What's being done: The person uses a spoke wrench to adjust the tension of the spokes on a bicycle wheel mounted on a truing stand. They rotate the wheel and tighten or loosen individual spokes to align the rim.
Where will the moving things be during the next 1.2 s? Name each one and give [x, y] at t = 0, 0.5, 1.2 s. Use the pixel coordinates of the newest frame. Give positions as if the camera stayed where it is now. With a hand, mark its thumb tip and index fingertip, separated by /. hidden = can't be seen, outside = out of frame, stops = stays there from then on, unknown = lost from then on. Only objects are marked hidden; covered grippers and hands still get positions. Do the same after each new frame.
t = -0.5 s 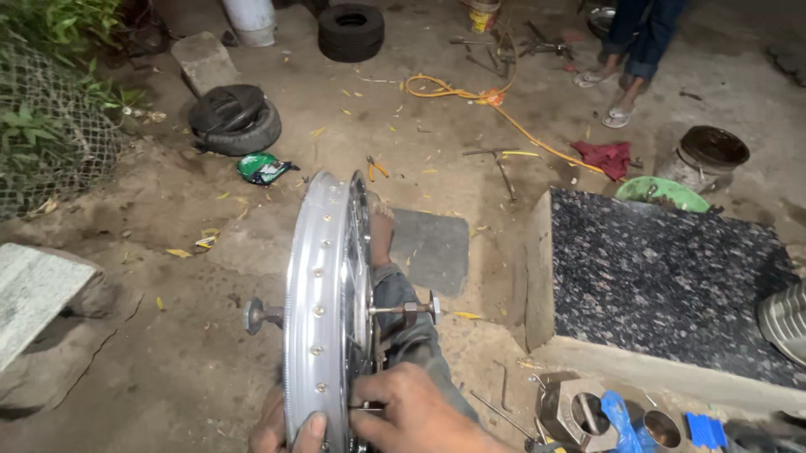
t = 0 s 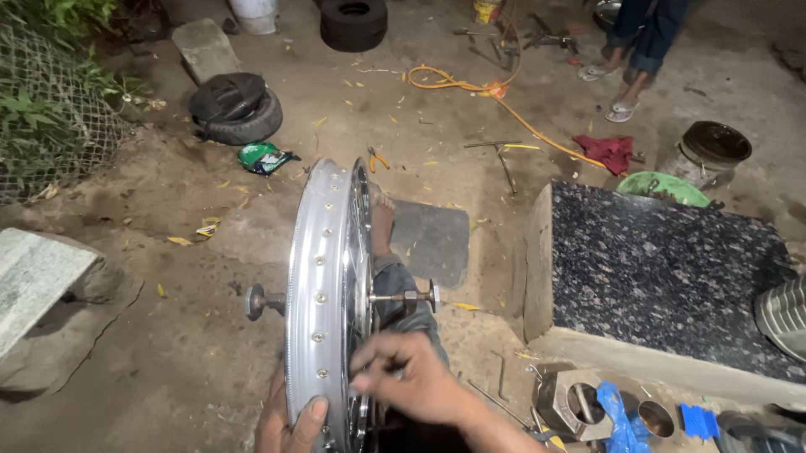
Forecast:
small metal spoke wrench: [388, 372] [367, 355] [357, 408]
left hand: [319, 403]/[319, 363] [317, 406]/[312, 361] [314, 398]/[295, 357]
right hand: [359, 384]/[358, 381] [353, 348]/[356, 330] [356, 420]/[354, 410]

